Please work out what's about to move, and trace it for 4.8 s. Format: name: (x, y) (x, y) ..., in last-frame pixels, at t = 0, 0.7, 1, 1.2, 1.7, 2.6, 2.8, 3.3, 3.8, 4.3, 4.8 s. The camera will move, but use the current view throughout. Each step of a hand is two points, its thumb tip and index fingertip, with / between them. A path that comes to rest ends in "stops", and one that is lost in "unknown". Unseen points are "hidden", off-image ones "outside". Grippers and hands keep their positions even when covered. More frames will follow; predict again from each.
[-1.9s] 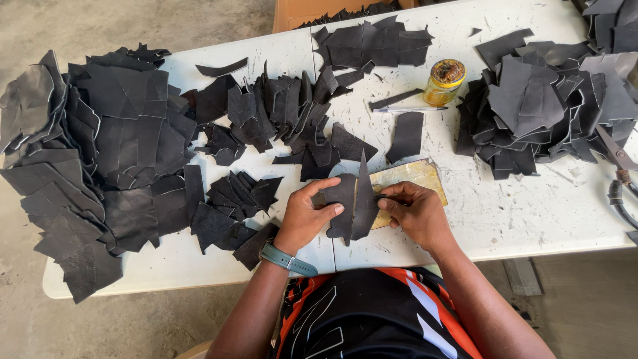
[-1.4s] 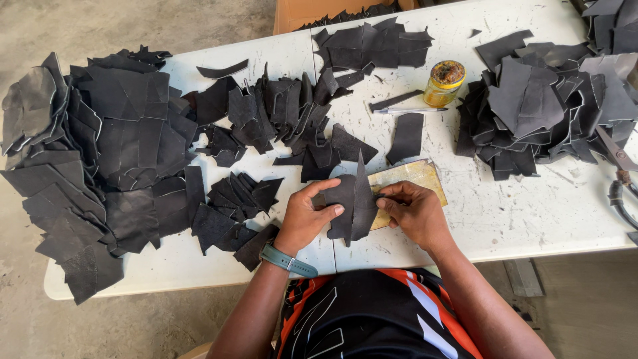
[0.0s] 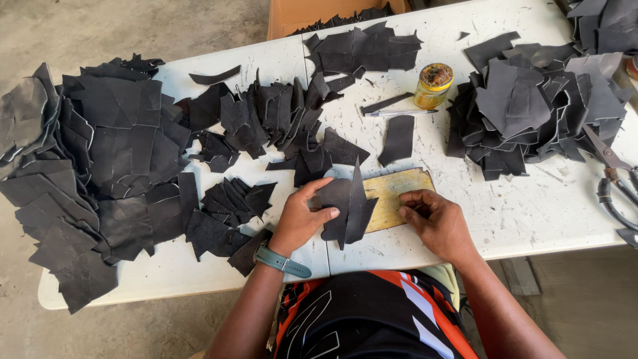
rounded black leather piece: (335, 207) (344, 209) (352, 195) (354, 203) (355, 197) (351, 218) (352, 221) (361, 226) (360, 229) (350, 192) (354, 200)
pointed black leather piece: (359, 207) (371, 209) (385, 194) (389, 198) (387, 196) (380, 215) (380, 222) (390, 224) (381, 231) (382, 191) (385, 198)
left hand: (338, 212)/(334, 179) (340, 198)/(336, 185) (365, 206)/(365, 192) (361, 211)/(366, 192) (366, 206)/(360, 187) (360, 197)/(363, 183) (364, 197)/(367, 185) (375, 195)/(380, 193) (374, 191)/(376, 186) (362, 206)/(340, 160) (366, 208)/(347, 165)
right hand: (403, 211)/(404, 200) (389, 215)/(400, 178) (380, 214)/(377, 204) (388, 216)/(377, 206) (379, 214)/(379, 205) (377, 203)/(379, 197) (375, 202)/(383, 199) (390, 199)/(388, 194) (376, 198)/(381, 197) (382, 211)/(373, 209) (377, 209)/(372, 208)

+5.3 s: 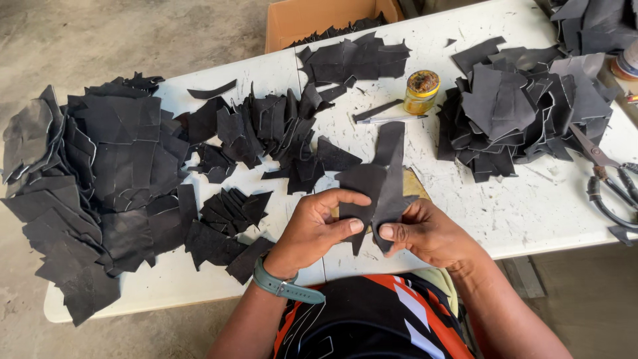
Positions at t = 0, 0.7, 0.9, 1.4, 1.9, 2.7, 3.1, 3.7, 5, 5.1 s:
rounded black leather piece: (358, 197) (357, 192) (357, 193) (361, 185) (357, 184) (356, 183) (349, 189) (355, 198) (358, 204) (359, 203)
pointed black leather piece: (392, 198) (388, 193) (389, 193) (393, 187) (388, 187) (390, 184) (384, 191) (387, 199) (376, 200) (378, 199)
left hand: (359, 225)/(367, 204) (364, 221)/(365, 194) (365, 222)/(366, 195) (365, 227)/(369, 182) (363, 223)/(368, 176) (362, 214)/(341, 160) (368, 208)/(367, 187) (362, 213)/(367, 193) (365, 225)/(362, 190) (366, 227)/(364, 192)
right hand: (384, 231)/(375, 227) (379, 224)/(375, 224) (380, 226)/(376, 230) (385, 226)/(378, 221) (380, 234)/(375, 218) (383, 220)/(376, 216) (376, 214)/(374, 210) (382, 233)/(374, 224) (373, 210)/(374, 211) (378, 201)/(377, 203)

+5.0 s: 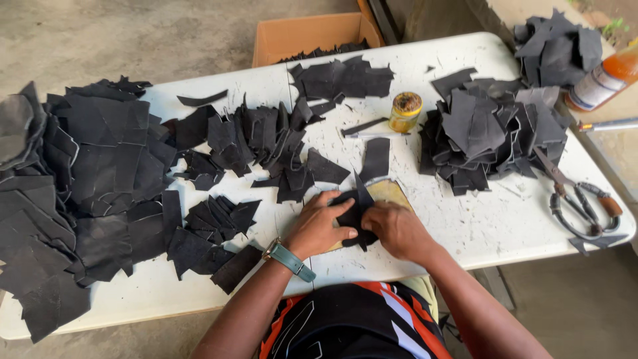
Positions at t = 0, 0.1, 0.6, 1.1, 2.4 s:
right hand: (362, 219)/(362, 220) (366, 210)/(365, 213) (366, 217)/(364, 219) (369, 215)/(370, 220) (369, 226)/(371, 232)

